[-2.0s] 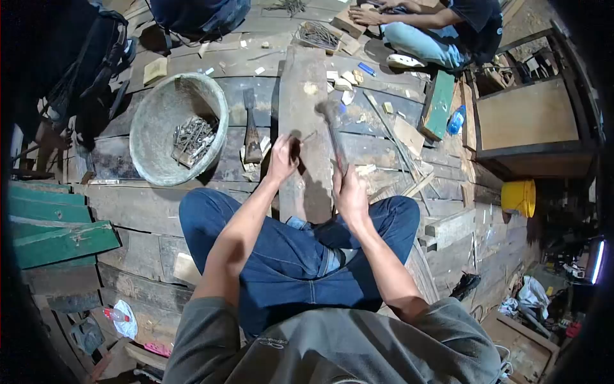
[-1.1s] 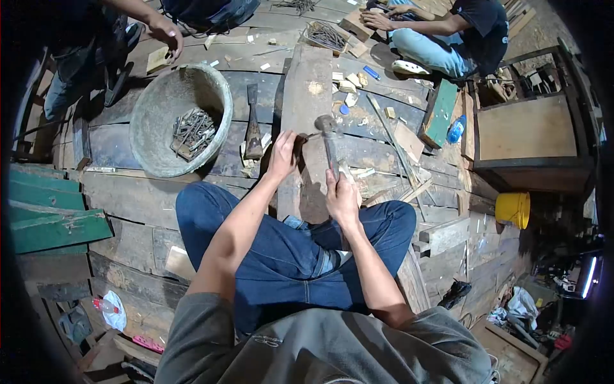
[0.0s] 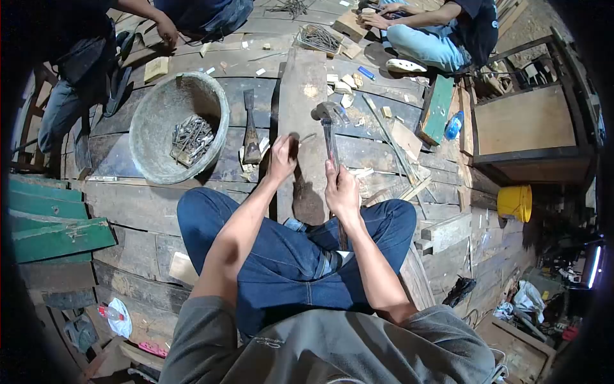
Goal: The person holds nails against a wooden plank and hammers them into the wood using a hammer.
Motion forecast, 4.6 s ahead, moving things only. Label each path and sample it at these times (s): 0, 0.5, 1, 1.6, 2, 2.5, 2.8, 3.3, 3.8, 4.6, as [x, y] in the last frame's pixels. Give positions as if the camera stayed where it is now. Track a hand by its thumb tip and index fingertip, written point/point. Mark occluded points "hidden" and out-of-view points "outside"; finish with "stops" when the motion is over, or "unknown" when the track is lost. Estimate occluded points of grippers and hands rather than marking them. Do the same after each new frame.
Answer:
claw hammer: [332, 152] [324, 164] [337, 152] [334, 150] [327, 159] [335, 149] [336, 150] [340, 151] [343, 155] [338, 164]
bent nail: [306, 138] [302, 141] [307, 138] [306, 139] [303, 141] [306, 139] [306, 139] [307, 139] [308, 142] [309, 152]
left hand: [295, 148]/[295, 138] [291, 152]/[293, 141] [290, 150]/[293, 138] [292, 149]/[293, 138] [294, 147]/[292, 141] [293, 149]/[292, 139] [293, 146]/[292, 143] [292, 149]/[294, 138] [299, 144]/[297, 140] [304, 159]/[301, 156]
right hand: [329, 165]/[330, 166] [321, 171]/[326, 175] [330, 163]/[331, 170] [328, 161]/[332, 170] [327, 166]/[332, 172] [328, 164]/[332, 174] [331, 161]/[334, 173] [336, 160]/[340, 172] [340, 166]/[341, 179] [334, 171]/[335, 187]

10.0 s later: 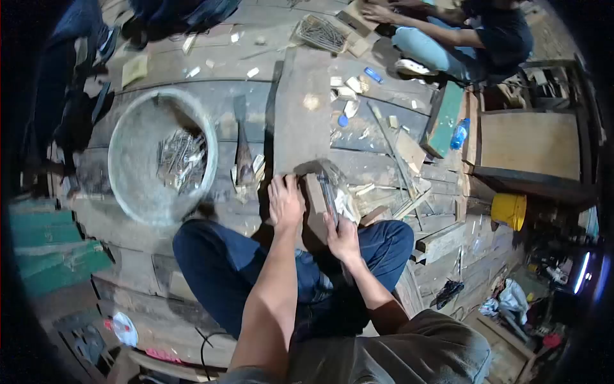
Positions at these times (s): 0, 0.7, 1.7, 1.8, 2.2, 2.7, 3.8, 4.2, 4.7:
claw hammer: [329, 202] [387, 93] [376, 143] [371, 152] [368, 161] [370, 169] [514, 169] [514, 193] [364, 130]
right hand: [327, 214]/[330, 213] [383, 93]/[382, 107] [373, 145]/[373, 154] [370, 155]/[368, 169] [364, 163]/[365, 177] [362, 181]/[368, 185] [458, 165]/[452, 181] [461, 157]/[454, 171] [351, 166]/[353, 173]

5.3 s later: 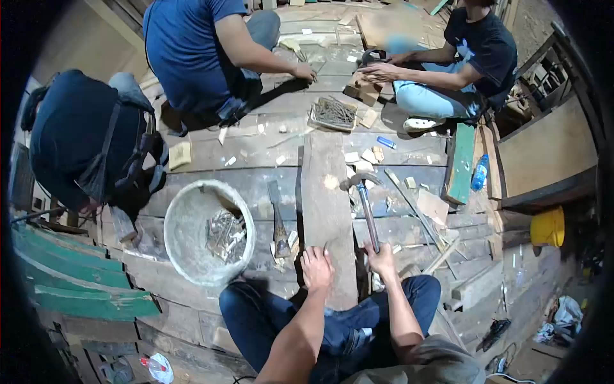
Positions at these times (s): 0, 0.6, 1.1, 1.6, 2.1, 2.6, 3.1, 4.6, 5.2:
claw hammer: [368, 213] [365, 214] [367, 211] [367, 210] [354, 212] [353, 213] [352, 212] [391, 200] [388, 197]
right hand: [366, 242]/[370, 255] [369, 236]/[375, 243] [370, 232]/[374, 244] [374, 230]/[373, 235] [356, 230]/[358, 239] [359, 230]/[362, 234] [360, 227]/[361, 231] [387, 213]/[388, 221] [386, 212]/[388, 220]

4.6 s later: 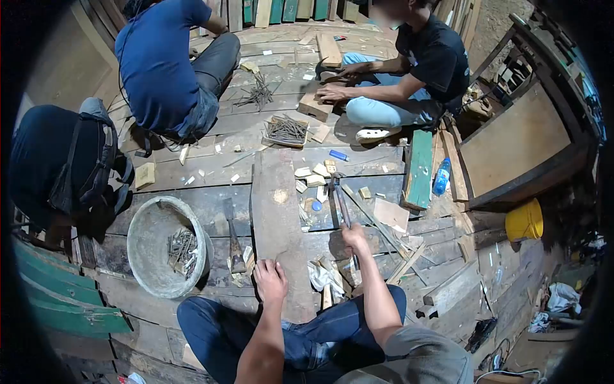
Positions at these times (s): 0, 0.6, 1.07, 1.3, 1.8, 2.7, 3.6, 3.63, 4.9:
claw hammer: [344, 211] [342, 208] [343, 211] [343, 209] [345, 212] [328, 212] [310, 225] [309, 224] [315, 223]
bent nail: [281, 254] [281, 256] [280, 254] [278, 254] [274, 212] [279, 209] [278, 212] [278, 212] [277, 205]
left hand: [277, 264]/[271, 263] [278, 264]/[272, 264] [278, 265]/[273, 265] [275, 264]/[271, 263] [268, 219]/[267, 217] [270, 215]/[269, 213] stops
right hand: [341, 224]/[344, 233] [341, 223]/[345, 232] [340, 223]/[346, 231] [342, 222]/[346, 231] [342, 225]/[348, 232] [329, 226]/[337, 245] [316, 241]/[325, 254] [316, 241]/[324, 254] [321, 236]/[331, 253]

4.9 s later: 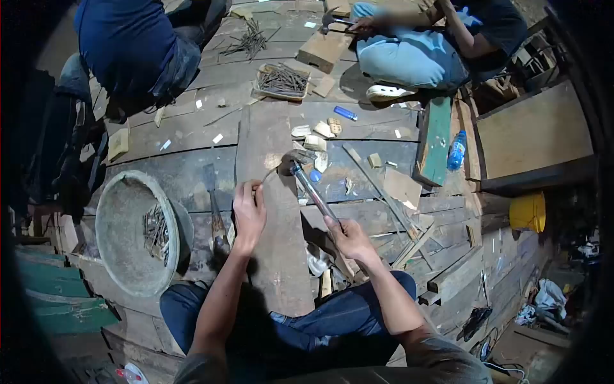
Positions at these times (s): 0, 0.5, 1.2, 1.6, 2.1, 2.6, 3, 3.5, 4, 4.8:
claw hammer: [317, 199] [363, 179] [353, 189] [352, 193] [353, 193] [351, 195] [350, 195] [356, 183] [346, 187] [312, 236]
bent nail: [268, 175] [266, 173] [264, 176] [277, 192] [270, 209] stops
left hand: [258, 187]/[258, 184] [259, 186]/[258, 183] [261, 191]/[260, 180] [264, 199]/[266, 193] [257, 222]/[255, 217] [257, 218]/[256, 214] stops
right hand: [325, 218]/[335, 237] [366, 188]/[365, 212] [350, 201]/[359, 215] [349, 208]/[358, 211] [347, 207]/[358, 210] [346, 206]/[358, 210] [347, 205]/[357, 213] [352, 195]/[359, 205] [346, 199]/[357, 212] [314, 264]/[326, 274]

